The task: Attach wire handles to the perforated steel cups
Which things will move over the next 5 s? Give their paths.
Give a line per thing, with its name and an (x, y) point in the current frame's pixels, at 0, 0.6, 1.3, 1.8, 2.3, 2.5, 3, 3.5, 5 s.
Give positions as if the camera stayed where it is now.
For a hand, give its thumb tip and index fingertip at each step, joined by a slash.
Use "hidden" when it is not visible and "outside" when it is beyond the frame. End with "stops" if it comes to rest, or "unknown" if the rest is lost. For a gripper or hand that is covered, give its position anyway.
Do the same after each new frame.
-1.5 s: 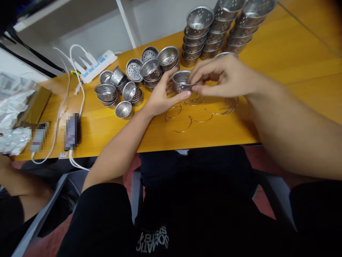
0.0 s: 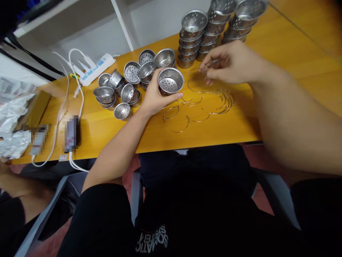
curved wire handle: (200, 87) (194, 74) (187, 66) (183, 68) (181, 68) (183, 72) (182, 75) stops
right hand: (197, 79)/(200, 75) (179, 70)/(185, 66) (180, 69)/(183, 68) (179, 74)/(180, 71) (185, 72)/(178, 71) (183, 75)/(177, 73) (176, 78)/(175, 76) (173, 80)/(174, 77) (181, 82)/(180, 79)

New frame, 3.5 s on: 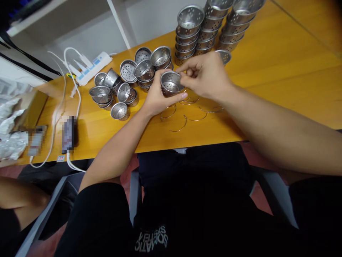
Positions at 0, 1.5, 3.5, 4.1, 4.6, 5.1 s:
perforated steel cup: (172, 83) (168, 81) (160, 51) stops
perforated steel cup: (224, 57) hidden hidden (190, 69) (168, 83) (169, 85)
left hand: (181, 97)/(171, 66) (176, 93)/(169, 65) (176, 95)/(176, 88) (178, 92)/(174, 72) (177, 93)/(169, 70) (178, 96)/(170, 75)
right hand: (169, 79)/(170, 76) (177, 81)/(176, 78) unknown

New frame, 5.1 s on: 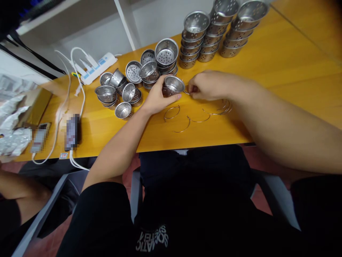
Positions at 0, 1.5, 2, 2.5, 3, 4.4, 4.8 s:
curved wire handle: (188, 94) (201, 79) (197, 85) (191, 82) (197, 87) (183, 79) (181, 80)
left hand: (182, 97)/(175, 76) (177, 96)/(170, 65) (177, 94)/(171, 65) (184, 96)/(175, 64) (182, 100)/(176, 71) (182, 99)/(176, 68) (181, 98)/(175, 68)
right hand: (194, 95)/(191, 96) (182, 69)/(185, 68) (177, 75)/(184, 71) (174, 78)/(182, 77) (179, 76)/(182, 76) (183, 89)/(184, 82) (174, 93)/(185, 83)

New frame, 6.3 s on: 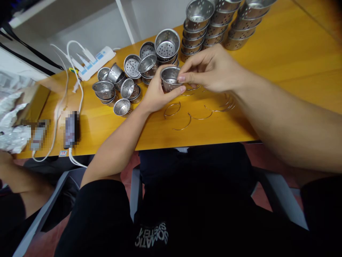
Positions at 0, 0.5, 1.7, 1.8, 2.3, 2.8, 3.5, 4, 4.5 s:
perforated steel cup: (171, 79) (174, 77) (169, 67) (170, 68) (167, 67) (168, 68) (117, 75) (120, 81) (121, 81)
curved wire handle: (178, 76) (182, 76) (185, 57) (185, 57) (181, 60) (173, 64) hidden hidden hidden
left hand: (180, 93)/(175, 65) (182, 96)/(175, 59) (180, 86)/(165, 37) (179, 88)/(164, 38) (179, 81)/(160, 38) (179, 83)/(161, 40) (124, 90)/(120, 62) (123, 97)/(122, 73) (124, 83)/(119, 61)
right hand: (179, 85)/(177, 84) (178, 92)/(178, 89) (178, 85)/(173, 89) (178, 84)/(174, 89) (180, 82)/(173, 68) (177, 89)/(164, 83) (194, 59)/(181, 43) (204, 33)/(202, 31) (196, 52)/(200, 14)

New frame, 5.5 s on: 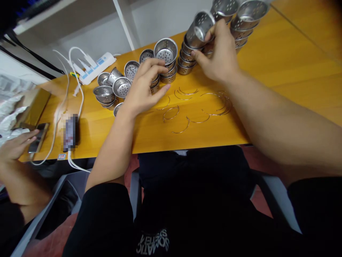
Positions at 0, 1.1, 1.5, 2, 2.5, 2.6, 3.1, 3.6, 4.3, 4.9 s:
perforated steel cup: (200, 29) (174, 78) (176, 89) (175, 89) (169, 86) (169, 86) (169, 79) (175, 85) (177, 86) (174, 84)
curved wire handle: hidden hidden (209, 93) (207, 95) (202, 91) (202, 89) (199, 83) (186, 77) (183, 76) (183, 82)
left hand: (167, 86)/(170, 74) (173, 99)/(167, 57) (180, 104)/(176, 75) (178, 106)/(175, 75) (177, 106)/(172, 76) (177, 105)/(172, 74) (176, 90)/(167, 60) (181, 102)/(172, 68) (185, 102)/(176, 69) (181, 101)/(175, 71)
right hand: (191, 56)/(202, 41) (180, 94)/(179, 78) (208, 91)/(213, 80) (217, 94)/(221, 95) (206, 89)/(209, 86) (207, 86)/(207, 82) (190, 68)/(193, 64) (175, 79)/(179, 76) (168, 79)/(179, 75) (182, 93)/(184, 85)

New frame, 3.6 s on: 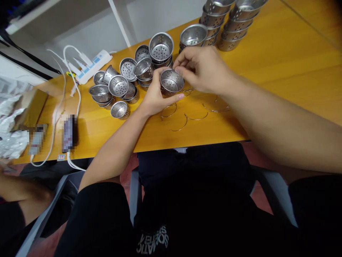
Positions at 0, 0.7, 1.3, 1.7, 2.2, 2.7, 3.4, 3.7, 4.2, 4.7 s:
perforated steel cup: (172, 82) (174, 83) (171, 81) (171, 80) (170, 79) (170, 78) (168, 77) (167, 76) (177, 78) (172, 75)
curved wire handle: (183, 74) (180, 73) (179, 79) (179, 77) (177, 77) (177, 76) (175, 74) hidden hidden hidden
left hand: (179, 99)/(168, 64) (183, 100)/(173, 66) (179, 99)/(172, 67) (181, 94)/(173, 68) (182, 91)/(172, 64) (181, 91)/(172, 63) (179, 88)/(166, 54) (179, 89)/(171, 55) (178, 98)/(172, 78) (180, 95)/(169, 66)
right hand: (172, 76)/(176, 73) (165, 76)/(175, 71) (178, 90)/(180, 82) (174, 93)/(181, 82) (172, 93)/(181, 81) (172, 93)/(180, 81) (179, 79)/(176, 82) (176, 96)/(165, 89) (188, 87)/(182, 83) (173, 87)/(176, 79)

